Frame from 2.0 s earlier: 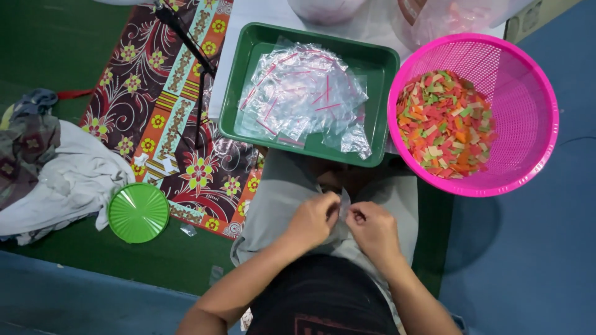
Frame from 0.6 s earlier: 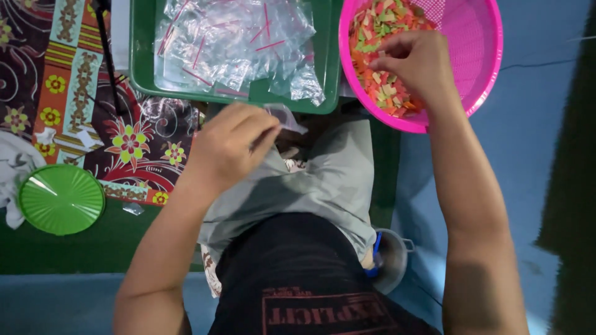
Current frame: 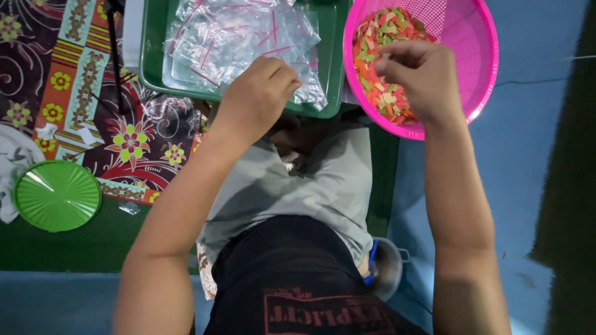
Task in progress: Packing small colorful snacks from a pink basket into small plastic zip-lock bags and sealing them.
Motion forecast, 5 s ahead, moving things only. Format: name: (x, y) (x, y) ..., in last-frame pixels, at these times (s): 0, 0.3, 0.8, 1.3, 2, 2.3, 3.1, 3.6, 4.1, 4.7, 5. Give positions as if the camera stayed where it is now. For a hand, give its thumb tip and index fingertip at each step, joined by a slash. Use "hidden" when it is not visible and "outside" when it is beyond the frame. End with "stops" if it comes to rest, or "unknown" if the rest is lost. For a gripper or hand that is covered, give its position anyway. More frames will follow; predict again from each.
small clear zip-lock bag: (304, 87) (308, 76) (302, 79) (301, 80) (316, 98) (308, 141) hidden hidden hidden hidden hidden
beige snack piece: (377, 63) (314, 66) hidden hidden hidden hidden hidden hidden hidden hidden hidden
left hand: (296, 81)/(294, 80) (301, 87)/(295, 67) (295, 87)/(288, 71) (292, 88)/(286, 72) (293, 101)/(307, 94) (296, 138)/(309, 124) (297, 171)/(297, 156) (277, 149)/(277, 133) (227, 34)/(226, 32) (292, 144)/(296, 143) (288, 151)/(295, 150)
right hand: (377, 66)/(379, 50) (327, 75)/(319, 54) (363, 74)/(364, 61) (360, 61)/(364, 42) (316, 110)/(326, 88) (311, 138)/(315, 132) outside (345, 145)/(352, 138) (310, 190)/(308, 178) (310, 165)/(314, 136) (309, 163)/(307, 149)

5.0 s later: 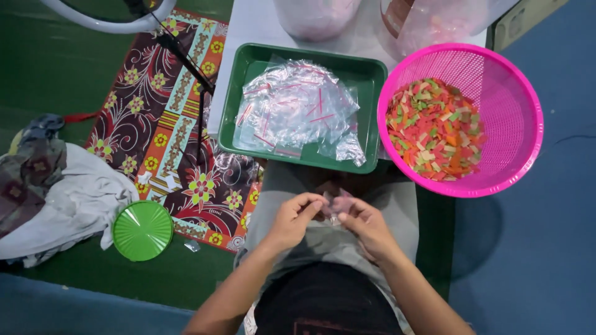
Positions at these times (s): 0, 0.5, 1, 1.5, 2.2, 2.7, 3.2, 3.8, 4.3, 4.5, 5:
small clear zip-lock bag: (335, 204) (339, 205) (338, 204) (336, 216) (346, 224) (330, 211) (313, 185) (316, 148) (332, 137) (333, 137) (340, 155)
beige snack piece: hidden hidden hidden hidden hidden hidden hidden (433, 134) (367, 129) (332, 135) hidden
left hand: (320, 203)/(326, 202) (325, 203)/(323, 186) (329, 216)/(332, 210) (336, 229)/(332, 223) (324, 234)/(329, 235) (319, 217)/(324, 212) (304, 192)/(305, 188) (311, 151)/(308, 146) (325, 145)/(320, 133) (327, 146)/(321, 131) (331, 156)/(337, 151)
right hand: (339, 215)/(337, 201) (344, 213)/(356, 204) (348, 213)/(358, 215) (338, 221)/(339, 216) (359, 231)/(359, 228) (427, 168)/(435, 159) (435, 139)/(433, 133) (432, 135)/(432, 130) (365, 136)/(363, 128) (344, 136)/(340, 126) (344, 156)/(351, 143)

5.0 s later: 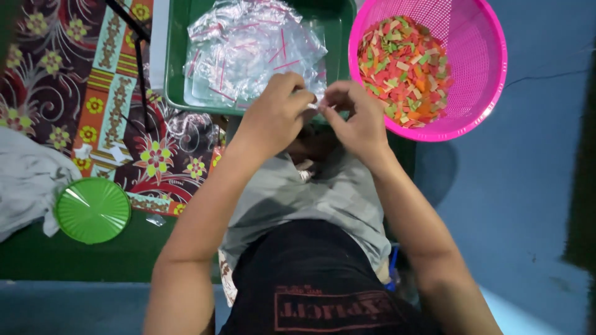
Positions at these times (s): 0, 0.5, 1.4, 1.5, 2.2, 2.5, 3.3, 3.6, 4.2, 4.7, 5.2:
small clear zip-lock bag: (316, 106) (312, 128) hidden hidden hidden hidden hidden hidden hidden hidden hidden
small clear zip-lock bag: hidden hidden hidden hidden hidden (241, 12) (333, 157) (333, 164) (334, 181) (319, 149) (313, 149)
left hand: (306, 108)/(312, 102) (302, 129)/(309, 123) (296, 152)/(295, 136) (285, 138)/(283, 122) (234, 39)/(236, 32) (234, 16)/(234, 10) (326, 178)/(321, 173) (327, 174)/(326, 173) (320, 185)/(320, 185) (305, 157)/(305, 151) (300, 158)/(299, 153)
right hand: (320, 108)/(328, 91) (315, 130)/(317, 125) (489, 30)/(527, 6) (419, 95)/(434, 79) (331, 191)/(328, 181) (330, 193)/(326, 182) (323, 176)/(329, 168) (332, 168)/(335, 162) (346, 181)/(343, 177) (409, 128)/(414, 122) (410, 101)/(413, 103)

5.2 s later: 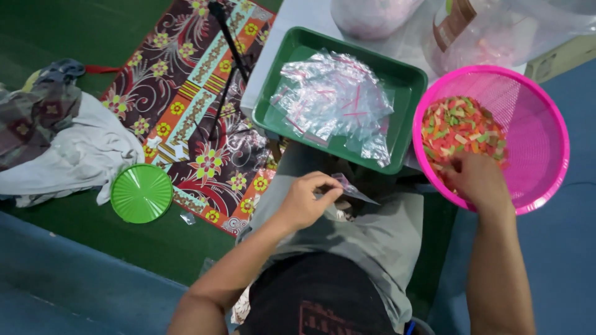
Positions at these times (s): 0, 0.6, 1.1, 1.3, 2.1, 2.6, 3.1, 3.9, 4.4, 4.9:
small clear zip-lock bag: (352, 189) (358, 150) (371, 143) (373, 141) (372, 162) (374, 182) (563, 156) hidden hidden hidden
small clear zip-lock bag: hidden hidden hidden hidden hidden hidden hidden hidden (352, 118) (370, 186)
green snack piece: hidden hidden (446, 149) (401, 141) (389, 164) (382, 178) hidden hidden hidden hidden
left hand: (338, 193)/(338, 189) (349, 157)/(348, 151) (360, 143)/(367, 135) (363, 147)/(368, 131) (359, 157)/(363, 164) (354, 186)/(364, 187) (357, 201)/(361, 181) (337, 132)/(339, 121) (346, 119)/(350, 114) (358, 210)/(358, 206)
right hand: (449, 174)/(451, 177) (464, 158)/(465, 151) (445, 156)/(450, 146) (404, 151)/(403, 140) (371, 174)/(379, 158) (369, 194)/(373, 191) outside/(589, 190) (361, 226)/(361, 220) (353, 234)/(354, 226) (353, 216)/(362, 208)

